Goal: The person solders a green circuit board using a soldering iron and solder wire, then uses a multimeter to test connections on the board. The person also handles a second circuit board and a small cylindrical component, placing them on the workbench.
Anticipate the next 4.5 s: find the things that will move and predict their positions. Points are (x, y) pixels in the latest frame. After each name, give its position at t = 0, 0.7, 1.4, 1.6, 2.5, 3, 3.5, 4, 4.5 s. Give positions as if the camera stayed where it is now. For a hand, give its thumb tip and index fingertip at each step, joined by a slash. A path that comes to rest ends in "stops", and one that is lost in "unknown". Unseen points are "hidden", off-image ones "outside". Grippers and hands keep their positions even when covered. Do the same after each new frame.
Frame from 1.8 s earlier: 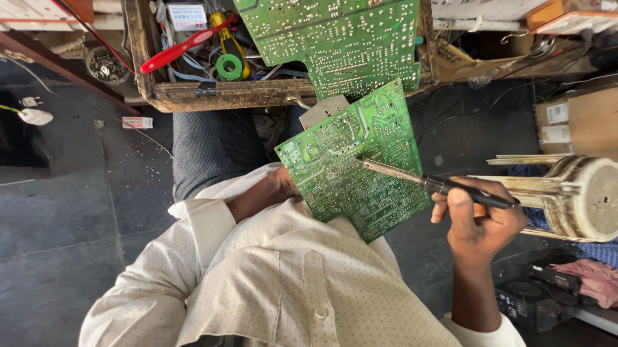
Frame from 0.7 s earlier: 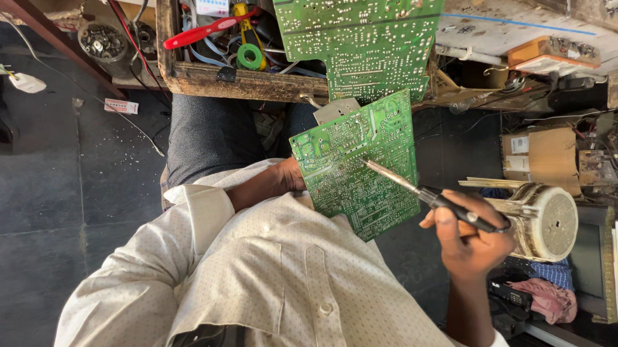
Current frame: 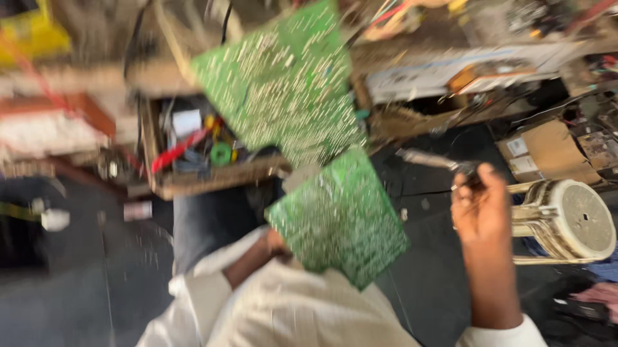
soldering iron: (452, 166) (606, 34) (520, 146) (516, 145) (502, 149) outside (487, 34) (472, 130) (426, 142)
small green and brown circuit board: (338, 218) (365, 233) (365, 222) stops
small round yellow flux tin: hidden hidden (448, 20) (448, 20) (448, 20) (448, 20) (430, 78) (405, 164) (373, 174)
tiny electronic component: hidden hidden hidden (468, 166) (484, 165) (449, 163) (404, 160) (357, 157) (355, 163)
left hand: (317, 245)/(328, 214) (383, 197)/(378, 202) (426, 170)/(428, 171) (460, 162)/(462, 162) (485, 170)/(479, 169) (444, 165)/(447, 163) (368, 178)/(370, 176) (353, 165)/(353, 161) (351, 167)/(353, 163)
right hand: (488, 165)/(479, 173) (607, 33)/(594, 41) (523, 166)/(526, 153) (494, 168)/(516, 155) (485, 170)/(507, 155) (450, 39)/(489, 3) (445, 25)/(456, 13) (396, 183)/(461, 149) (363, 196)/(414, 154)

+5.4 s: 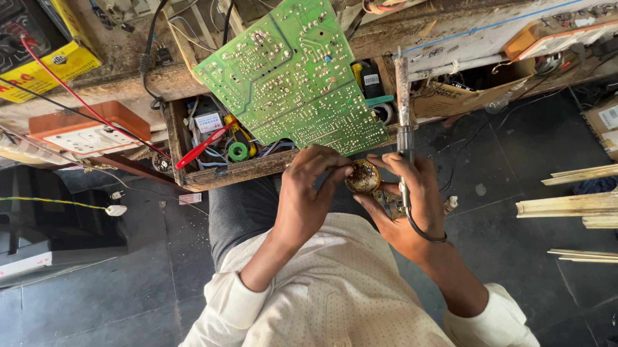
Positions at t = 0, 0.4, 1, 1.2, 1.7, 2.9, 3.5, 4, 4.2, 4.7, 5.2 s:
soldering iron: (406, 137) (388, 145) (389, 146) (388, 147) (395, 146) (585, 21) outside outside hidden hidden hidden
small round yellow flux tin: (362, 176) (360, 181) (359, 182) (358, 182) (360, 181) (502, 53) (492, 1) outside stops
left hand: (346, 172)/(345, 163) (334, 188)/(342, 165) (344, 179)/(342, 172) (344, 180)/(340, 173) (345, 181)/(344, 172) (333, 165)/(334, 163) (297, 142)/(295, 137) stops
right hand: (358, 197)/(388, 154) (353, 199)/(377, 165) (352, 200)/(377, 167) (352, 201)/(376, 166) (356, 199)/(382, 164) (486, 68)/(566, 28) outside outside outside outside (596, 2)/outside

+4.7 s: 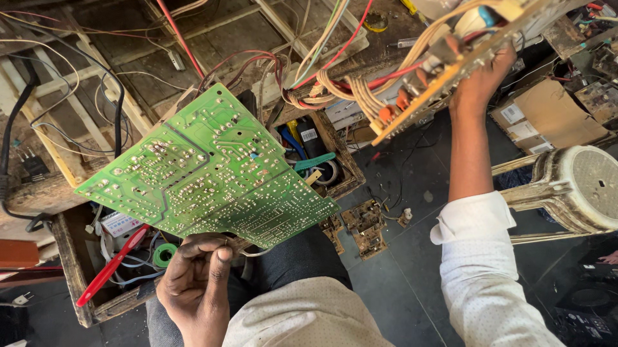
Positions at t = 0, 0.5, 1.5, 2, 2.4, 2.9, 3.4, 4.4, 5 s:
soldering iron: hidden hidden hidden hidden hidden (451, 118) (438, 160) (350, 180) (254, 206)
left hand: (224, 249)/(221, 246) (224, 248)/(221, 245) (225, 249)/(220, 245) (215, 245)/(209, 241) (185, 254)/(180, 252) (183, 262)/(189, 251) (184, 261)/(191, 253) (181, 225)/(158, 226) (171, 223)/(156, 225)
right hand: (454, 42)/(496, 30) (471, 44)/(497, 36) (450, 40)/(469, 36) (484, 41)/(470, 32) unknown

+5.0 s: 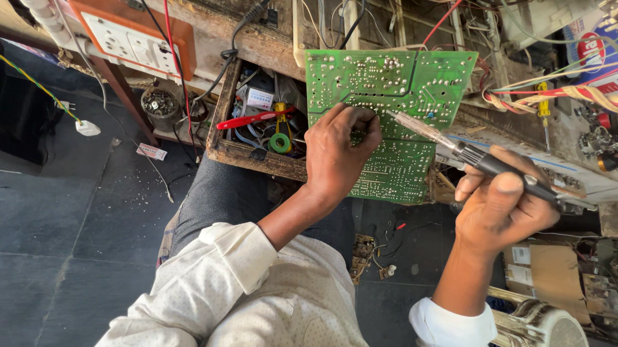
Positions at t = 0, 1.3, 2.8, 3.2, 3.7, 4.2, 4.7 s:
soldering iron: (468, 154) (453, 142) (515, 199) (509, 211) (514, 210) (511, 209) (514, 213)
left hand: (374, 125)/(369, 118) (373, 120)/(369, 113) (376, 121)/(371, 117) (377, 120)/(372, 117) (377, 118)/(373, 114) (361, 114)/(371, 106) (362, 115)/(371, 108)
right hand: (511, 184)/(492, 156) (490, 166)/(478, 143) (564, 233)/(531, 211) (563, 247)/(530, 224) (555, 244)/(525, 222) stops

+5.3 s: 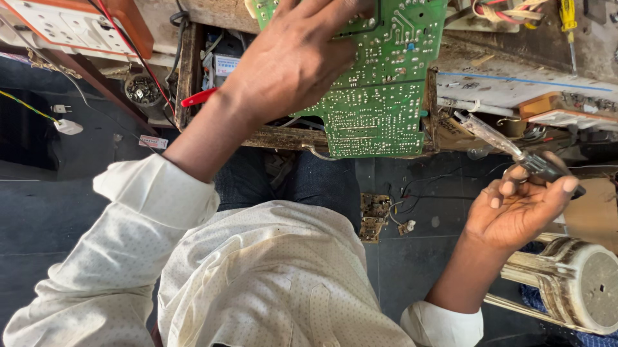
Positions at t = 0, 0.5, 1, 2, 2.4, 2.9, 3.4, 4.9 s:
soldering iron: (525, 159) (529, 160) (533, 158) (569, 175) (540, 189) (537, 182) (505, 172) (475, 151)
green solder wire spool: (252, 109) (252, 109) (252, 109) (252, 109) (252, 109) (252, 109) (267, 111) (308, 153)
right hand: (577, 189)/(544, 165) (575, 192)/(545, 168) (575, 191)/(545, 167) (594, 229)/(587, 194) (522, 209)/(542, 185) (496, 203)/(541, 187) (461, 208)/(498, 195) (465, 191)/(497, 159)

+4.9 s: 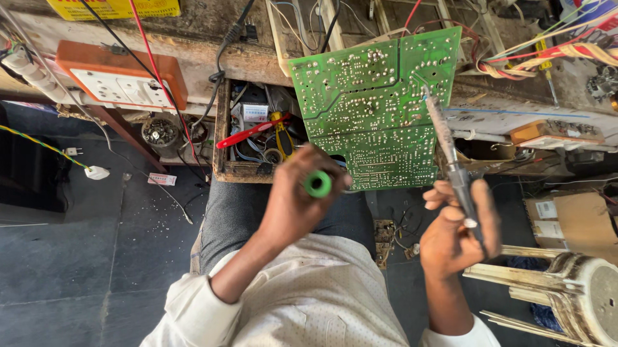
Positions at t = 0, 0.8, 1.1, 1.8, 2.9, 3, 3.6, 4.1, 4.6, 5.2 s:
soldering iron: (458, 175) (447, 155) (445, 153) (444, 152) (445, 153) (444, 154) (444, 153) (446, 161) (429, 170) (415, 176)
green solder wire spool: (318, 183) (324, 141) (329, 138) (327, 137) (326, 136) (326, 137) (325, 136) (317, 147) stops
left hand: (349, 184)/(340, 180) (352, 126)/(342, 124) (357, 123)/(349, 120) (357, 121)/(347, 122) (356, 122)/(346, 120) (356, 121)/(347, 119) (355, 124)/(346, 121) (349, 135)/(339, 134) stops
right hand: (454, 209)/(476, 181) (477, 179)/(469, 166) (477, 177)/(468, 163) (477, 180)/(468, 163) (474, 178)/(466, 158) (472, 179)/(465, 160) (472, 178)/(462, 162) (479, 181)/(455, 174) (449, 192)/(455, 177) (422, 197)/(434, 184)

